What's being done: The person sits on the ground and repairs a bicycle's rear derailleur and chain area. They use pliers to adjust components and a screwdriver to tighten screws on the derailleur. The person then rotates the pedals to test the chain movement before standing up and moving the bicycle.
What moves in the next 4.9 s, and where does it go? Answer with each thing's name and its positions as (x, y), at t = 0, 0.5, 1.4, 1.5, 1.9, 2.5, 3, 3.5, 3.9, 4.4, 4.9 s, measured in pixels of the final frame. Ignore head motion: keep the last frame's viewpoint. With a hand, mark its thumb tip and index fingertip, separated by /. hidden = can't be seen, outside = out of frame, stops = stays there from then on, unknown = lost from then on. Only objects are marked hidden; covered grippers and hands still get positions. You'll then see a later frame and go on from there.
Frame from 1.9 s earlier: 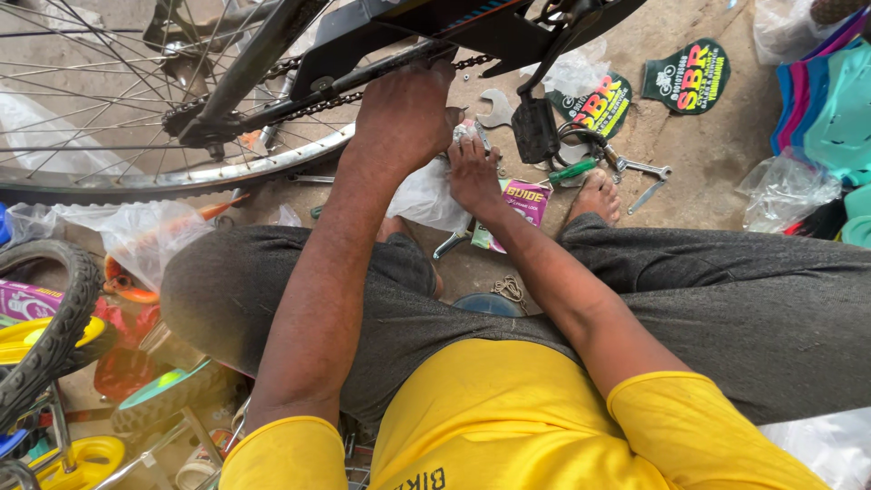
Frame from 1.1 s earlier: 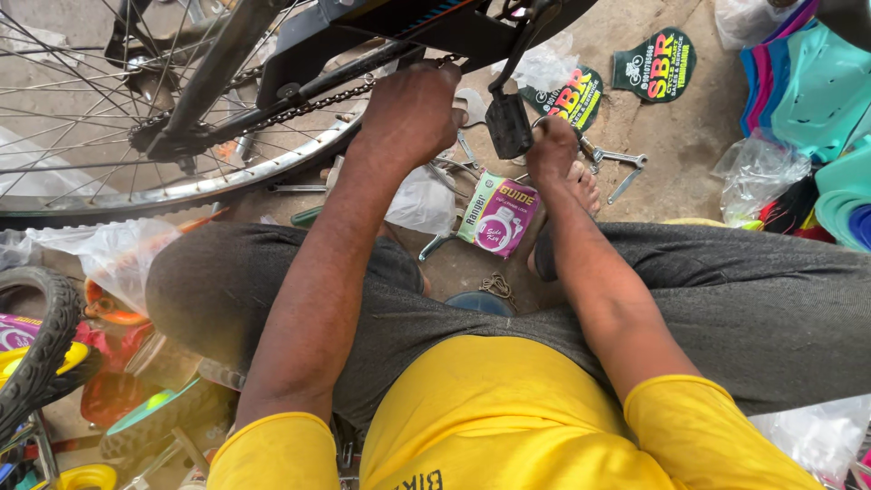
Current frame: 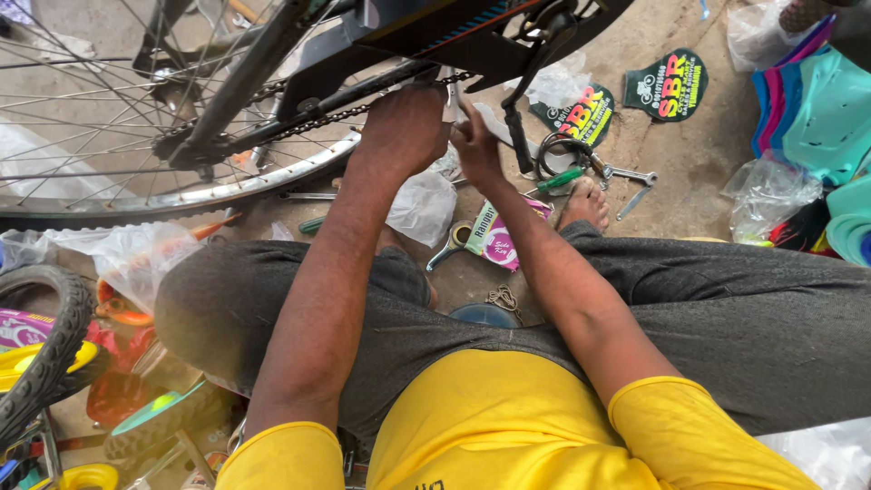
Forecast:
black bicycle with orange saddle: (333, 68) (334, 69) (339, 64) (338, 63) (336, 64) (366, 40) outside stops
small clear plastic bag: (425, 204) (425, 204) (425, 204) (424, 200) (434, 176) (457, 146) stops
long metal screws: hidden hidden hidden hidden (457, 138) (457, 91) (467, 61) outside outside hidden hidden
left hand: (438, 127)/(432, 114) (430, 125)/(428, 115) (435, 135)/(429, 121) (435, 134)/(429, 121) (430, 136)/(425, 121) (444, 105)/(435, 103) (441, 72)/(434, 81) outside outside unknown
right hand: (459, 135)/(464, 117) (478, 167)/(485, 160) (468, 181)/(466, 180) (458, 189)/(457, 187) (464, 155)/(464, 145) (468, 107)/(465, 100) (473, 65)/(492, 59) outside outside outside unknown

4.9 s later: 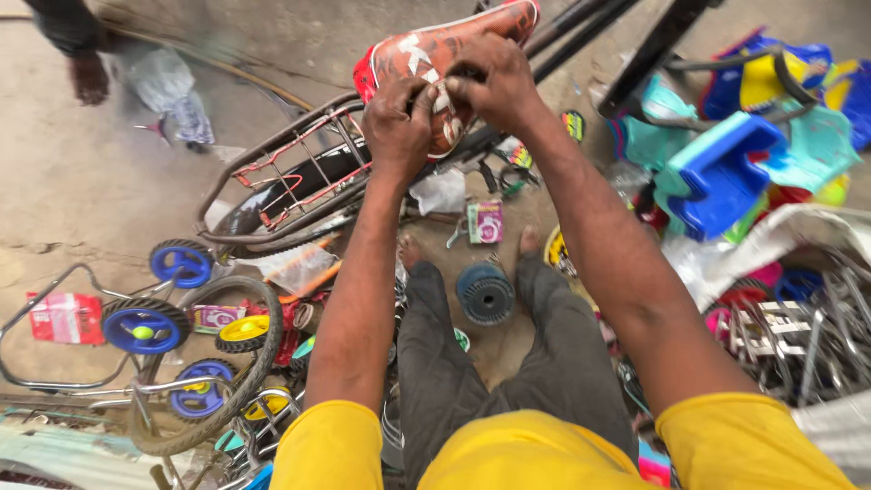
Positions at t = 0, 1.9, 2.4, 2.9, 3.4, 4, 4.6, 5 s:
black bicycle with orange saddle: (456, 116) (447, 128) (449, 142) (410, 173) (374, 181) (332, 168) (358, 216) (357, 222)
long metal screws: (442, 84) hidden (449, 114) (314, 229) (255, 243) (278, 233) (317, 232) (308, 236)
left hand: (434, 89)/(428, 87) (443, 101)/(437, 91) (451, 129)/(434, 94) (286, 243)/(271, 230) (269, 283)/(246, 262) (322, 293)/(304, 274) (334, 326)/(329, 292) (315, 328)/(312, 297)
right hand: (451, 85)/(457, 74) (466, 85)/(482, 98) (460, 111)/(457, 108) (331, 228)/(334, 222) (268, 245)/(274, 240) (289, 238)/(291, 233) (330, 246)/(331, 242) (322, 246)/(322, 243)

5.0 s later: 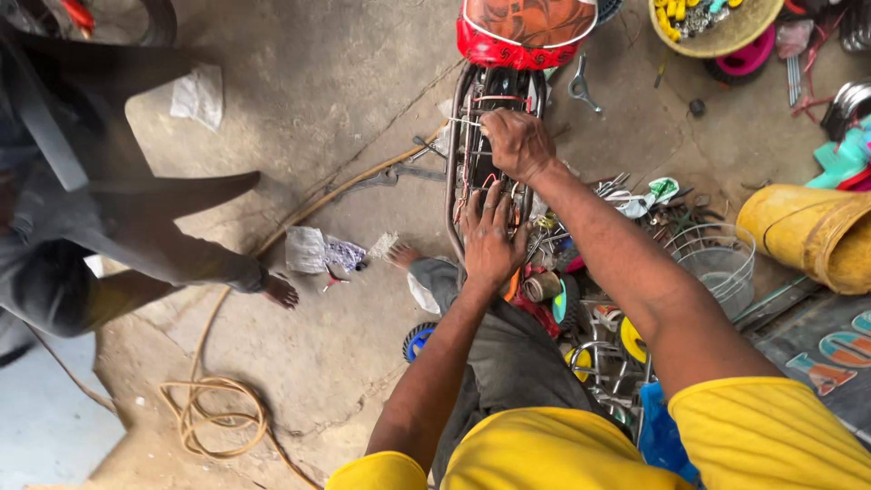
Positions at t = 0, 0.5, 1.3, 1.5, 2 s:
black bicycle with orange saddle: (514, 68) (513, 23) (461, 87) (462, 132) (424, 174)
left hand: (526, 226)/(505, 190) (502, 239)/(492, 207) (450, 167)/(455, 162) (452, 178)/(458, 173) (424, 194)/(422, 190)
right hand: (489, 126)/(486, 122) (488, 138)/(478, 129) (445, 217)/(441, 210) (435, 261)/(434, 258) (452, 227)/(460, 223)

